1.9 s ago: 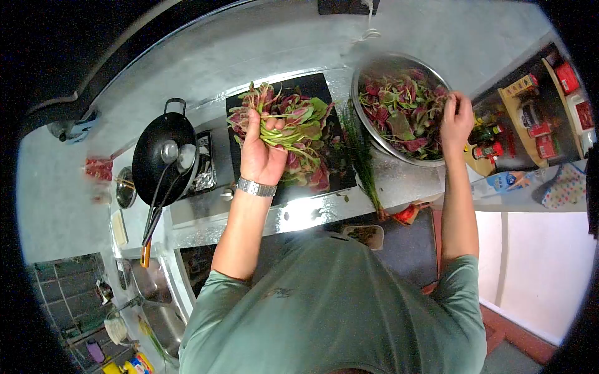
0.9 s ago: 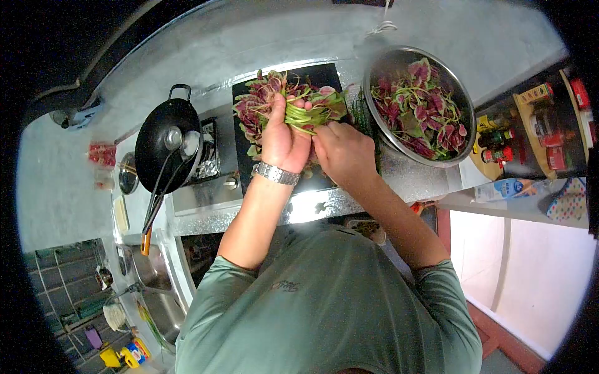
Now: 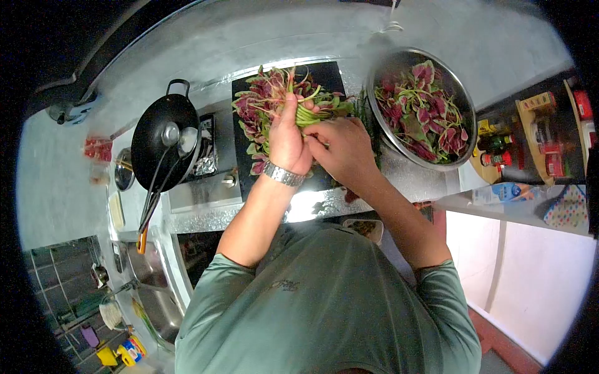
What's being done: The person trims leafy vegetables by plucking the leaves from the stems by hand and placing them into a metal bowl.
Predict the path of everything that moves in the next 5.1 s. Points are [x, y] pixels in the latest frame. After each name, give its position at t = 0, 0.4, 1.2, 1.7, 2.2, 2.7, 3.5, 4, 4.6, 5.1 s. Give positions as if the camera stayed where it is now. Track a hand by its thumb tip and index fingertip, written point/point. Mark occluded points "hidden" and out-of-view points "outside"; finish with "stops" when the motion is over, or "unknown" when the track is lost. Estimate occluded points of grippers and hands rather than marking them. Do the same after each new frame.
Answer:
bunch of red amaranth stems: [303, 112] [305, 114] [298, 112] [309, 117] [304, 119] [303, 122] [293, 122] [292, 119] [302, 126] [301, 135]
left hand: [289, 95]/[301, 98] [293, 96]/[304, 100] [273, 96]/[284, 96] [284, 99]/[297, 99] [282, 101]/[297, 103] [286, 106]/[302, 108] [270, 111]/[285, 102] [266, 103]/[279, 95] [293, 111]/[305, 113] [299, 116]/[313, 107]
right hand: [310, 139]/[313, 135] [321, 137]/[320, 143] [425, 110]/[426, 106] [335, 137]/[334, 128] [325, 136]/[329, 125] [325, 140]/[329, 135] [363, 121]/[360, 119] [436, 120]/[436, 111] [314, 141]/[310, 127] [324, 129]/[324, 122]

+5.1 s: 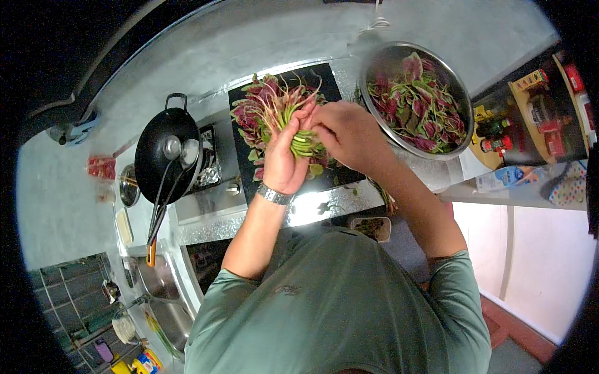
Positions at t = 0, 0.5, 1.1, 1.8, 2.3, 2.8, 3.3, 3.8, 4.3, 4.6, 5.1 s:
left hand: [295, 118]/[307, 108] [302, 126]/[313, 119] [299, 127]/[303, 122] [306, 126]/[307, 121] [290, 124]/[298, 121] [285, 124]/[294, 121] [291, 125]/[298, 122] [291, 126]/[296, 121] [289, 123]/[296, 119] [282, 119]/[291, 116] [296, 128]/[301, 122]
right hand: [319, 128]/[319, 121] [328, 132]/[330, 128] [334, 144]/[332, 135] [330, 128]/[335, 125] [379, 107]/[372, 108] [378, 109]/[368, 100] [327, 140]/[327, 135] [334, 131]/[336, 129] [402, 114]/[397, 117] [402, 114]/[398, 117] [345, 128]/[345, 126]

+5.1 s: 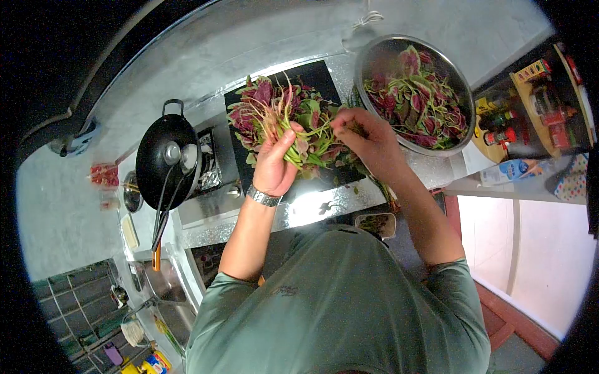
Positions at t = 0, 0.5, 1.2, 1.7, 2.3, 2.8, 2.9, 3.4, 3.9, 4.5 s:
bunch of red amaranth stems: [299, 142] [292, 142] [293, 144] [287, 140] [284, 144] [288, 144] [288, 144] [290, 141] [290, 146] [296, 148]
left hand: [288, 132]/[293, 126] [286, 133]/[291, 127] [290, 135]/[294, 129] [275, 131]/[276, 124] [266, 133]/[272, 128] [269, 128]/[280, 119] [269, 127]/[281, 121] [269, 127]/[285, 119] [268, 127]/[282, 124] [283, 129]/[286, 122]
right hand: [338, 131]/[338, 128] [322, 137]/[322, 132] [318, 138]/[321, 137] [350, 104]/[346, 105] [419, 101]/[412, 101] [322, 159]/[324, 152] [315, 165]/[316, 155] [320, 153]/[323, 146] [324, 151]/[329, 152] [329, 143]/[327, 140]

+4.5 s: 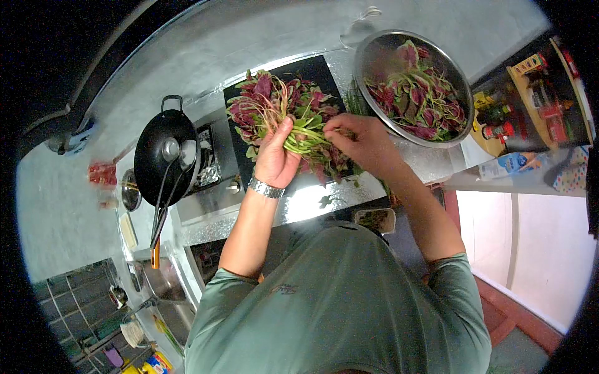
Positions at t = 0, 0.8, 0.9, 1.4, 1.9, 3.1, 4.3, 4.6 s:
bunch of red amaranth stems: [299, 137] [300, 136] [300, 136] [303, 133] [305, 134] [305, 128] [275, 128] [279, 122]
handful of plucked amaranth leaves: hidden hidden hidden hidden [328, 170] [341, 160] [428, 100] [419, 91]
left hand: [285, 119]/[288, 113] [287, 120]/[291, 109] [289, 120]/[290, 107] [300, 123]/[301, 120] [299, 118]/[296, 112] [296, 118]/[292, 110] [251, 120]/[254, 113] [259, 114]/[262, 106]
right hand: [332, 132]/[330, 129] [324, 143]/[325, 138] [326, 141]/[328, 137] [330, 134]/[335, 131] [332, 130]/[333, 134] [340, 128]/[337, 130] [462, 75]/[455, 73] [467, 48]/[469, 48]

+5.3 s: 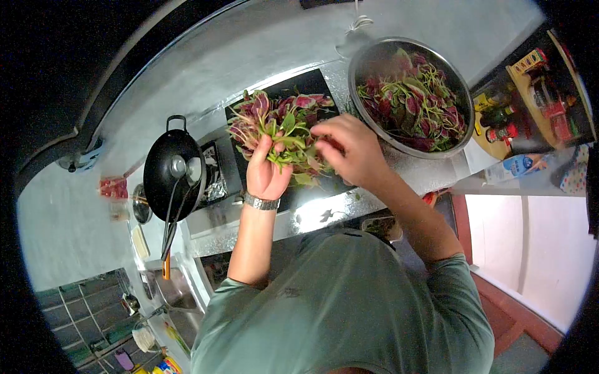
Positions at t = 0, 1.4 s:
bunch of red amaranth stems: [284, 144] [269, 156]
left hand: [263, 134]/[271, 126] [246, 147]/[252, 137]
right hand: [323, 144]/[321, 133] [317, 163]/[314, 160]

